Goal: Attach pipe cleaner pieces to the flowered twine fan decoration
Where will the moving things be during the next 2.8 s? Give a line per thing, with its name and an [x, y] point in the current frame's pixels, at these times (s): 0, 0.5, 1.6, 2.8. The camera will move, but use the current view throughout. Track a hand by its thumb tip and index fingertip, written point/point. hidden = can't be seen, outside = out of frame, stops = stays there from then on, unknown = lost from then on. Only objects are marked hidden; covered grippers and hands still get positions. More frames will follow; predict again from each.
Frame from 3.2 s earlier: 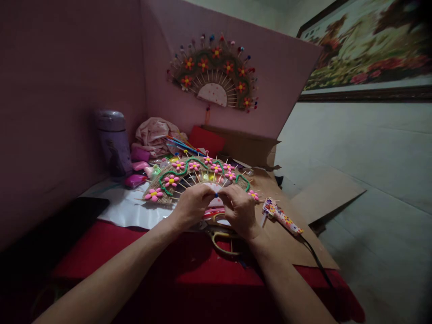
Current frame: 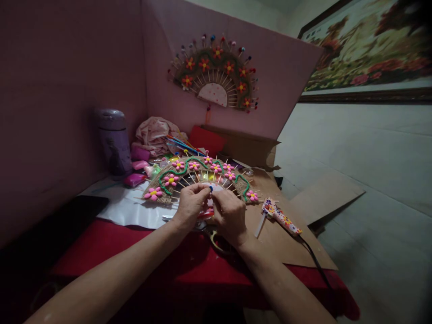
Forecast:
right hand: [216, 199]/[210, 201] [224, 194]/[217, 193] [224, 194]/[218, 193] [222, 195]/[218, 196]

